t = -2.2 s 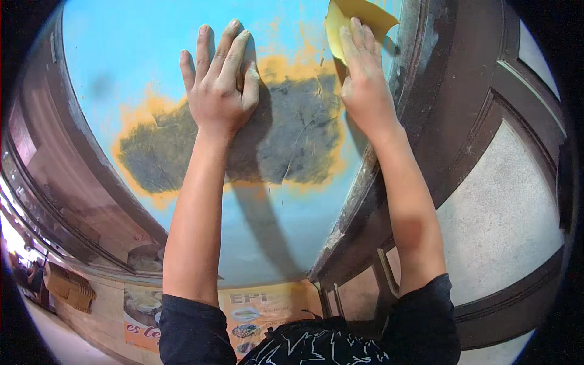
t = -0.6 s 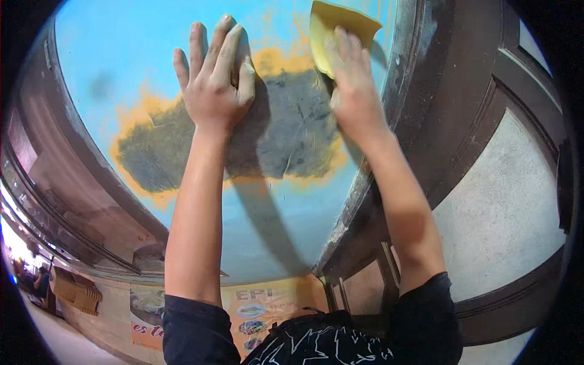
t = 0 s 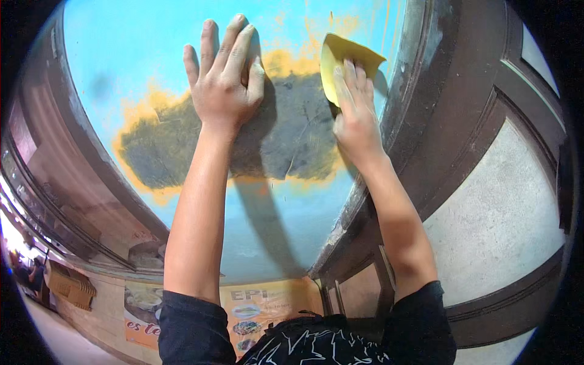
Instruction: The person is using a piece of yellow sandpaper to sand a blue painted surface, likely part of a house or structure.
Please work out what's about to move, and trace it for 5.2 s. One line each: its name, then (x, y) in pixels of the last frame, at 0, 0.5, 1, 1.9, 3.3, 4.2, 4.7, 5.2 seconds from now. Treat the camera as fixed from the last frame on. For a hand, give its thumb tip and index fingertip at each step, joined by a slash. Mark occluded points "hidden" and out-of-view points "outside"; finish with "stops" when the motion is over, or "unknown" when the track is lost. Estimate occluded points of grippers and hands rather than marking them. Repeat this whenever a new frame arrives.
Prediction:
yellow sandpaper sheet: (348, 67) (350, 54) (359, 49) (357, 29) (356, 37) (349, 62) (345, 65) (338, 64)
left hand: (253, 57)/(253, 28) (260, 57)/(262, 27) (268, 51)/(273, 22) (249, 58)/(250, 27) (251, 62)/(251, 32) unknown
right hand: (346, 100)/(339, 67) (346, 93)/(343, 58) (352, 85)/(351, 51) (346, 73)/(342, 35) (353, 77)/(345, 39) (347, 99)/(338, 63) (347, 99)/(338, 64) (342, 99)/(331, 65)

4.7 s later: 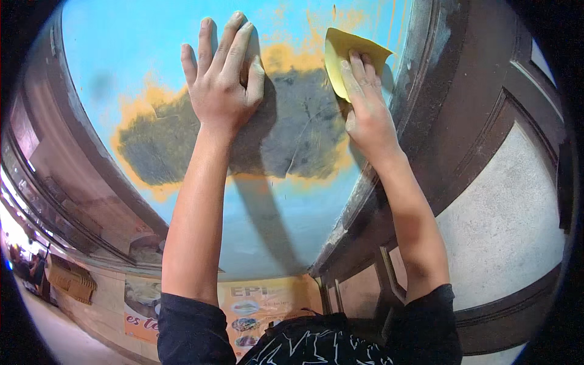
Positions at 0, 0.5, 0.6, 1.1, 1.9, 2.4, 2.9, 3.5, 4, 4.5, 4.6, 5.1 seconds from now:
yellow sandpaper sheet: (353, 61) (346, 61) (352, 46) (348, 47) (332, 48) (332, 41) (339, 35) (312, 62) (306, 68) (322, 50) (323, 55) (320, 55)
right hand: (354, 97)/(346, 61) (349, 98)/(338, 61) (357, 85)/(346, 46) (357, 83)/(346, 44) (335, 88)/(322, 51) (330, 83)/(319, 45) (332, 78)/(324, 40) (317, 92)/(306, 55) (309, 95)/(297, 60) (327, 86)/(318, 51) (330, 87)/(319, 53) (332, 86)/(316, 52)

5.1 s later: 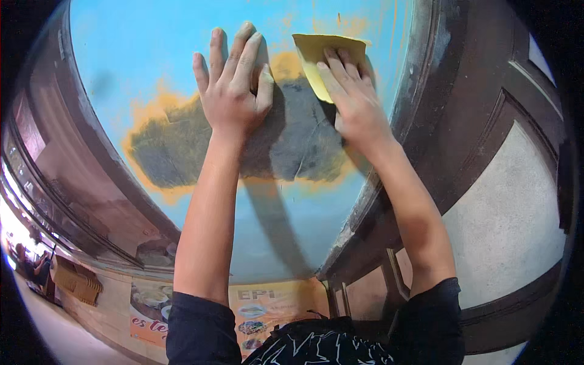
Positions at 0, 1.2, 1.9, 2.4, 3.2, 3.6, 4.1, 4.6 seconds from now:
yellow sandpaper sheet: (330, 64) (361, 49) (339, 66) (326, 81) (361, 61) (372, 40) (361, 45) (358, 43)
right hand: (342, 93)/(327, 61) (351, 87)/(347, 52) (341, 95)/(333, 62) (330, 104)/(320, 72) (361, 97)/(355, 64) (365, 81)/(359, 48) (356, 86)/(348, 52) (356, 84)/(343, 50)

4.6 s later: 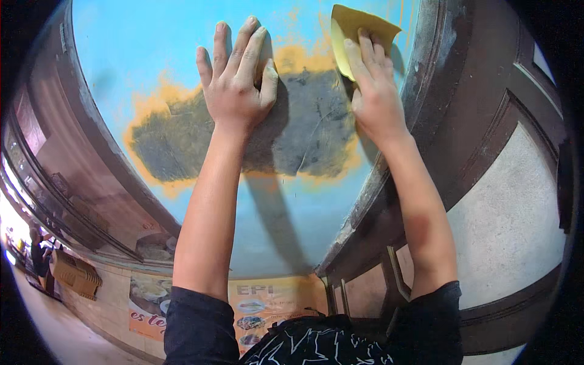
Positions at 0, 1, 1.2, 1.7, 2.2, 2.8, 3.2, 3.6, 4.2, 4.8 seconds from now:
yellow sandpaper sheet: (360, 39) (360, 38) (340, 66) (345, 59) (362, 50) (341, 74) (372, 43) (353, 57) (362, 39) (352, 53)
right hand: (358, 80)/(346, 46) (357, 81)/(348, 46) (341, 100)/(331, 68) (344, 95)/(333, 63) (355, 89)/(348, 55) (348, 106)/(331, 73) (370, 84)/(360, 48) (355, 93)/(342, 60) (354, 80)/(347, 45) (346, 91)/(337, 56)

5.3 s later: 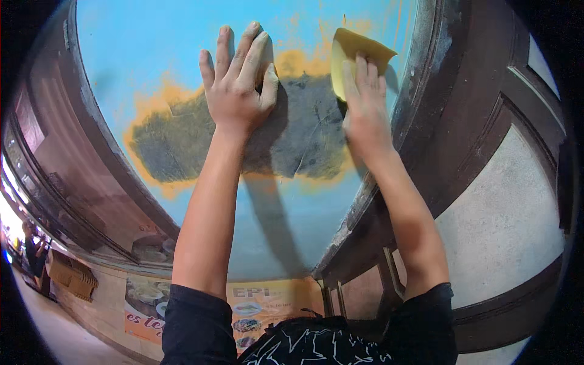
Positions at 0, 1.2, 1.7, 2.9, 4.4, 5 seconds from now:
yellow sandpaper sheet: (359, 62) (328, 72) (348, 63) (371, 41) (359, 44) (362, 44)
right hand: (353, 97)/(348, 63) (330, 98)/(322, 67) (349, 93)/(341, 62) (359, 83)/(355, 50) (356, 87)/(344, 53) (360, 86)/(348, 52)

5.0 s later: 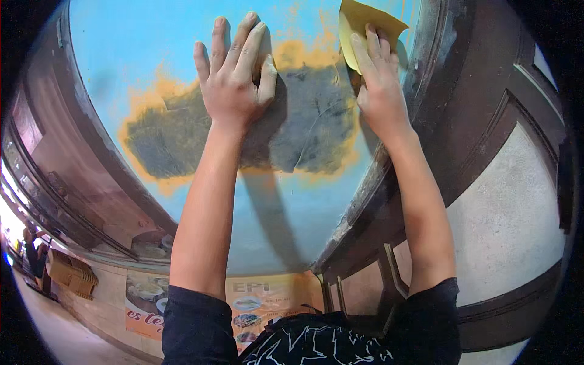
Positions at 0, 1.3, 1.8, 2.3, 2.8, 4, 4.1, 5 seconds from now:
yellow sandpaper sheet: (368, 34) (336, 68) (326, 63) (320, 74) (322, 73) (346, 53) (366, 39) (338, 79)
left hand: (267, 57)/(265, 27) (260, 59)/(257, 28) (252, 61)/(252, 26) (258, 62)/(256, 27) stops
right hand: (365, 77)/(354, 42) (344, 97)/(328, 64) (328, 98)/(316, 62) (327, 103)/(312, 69) (327, 102)/(308, 69) (351, 91)/(334, 55) (359, 85)/(346, 47) (348, 104)/(326, 73)

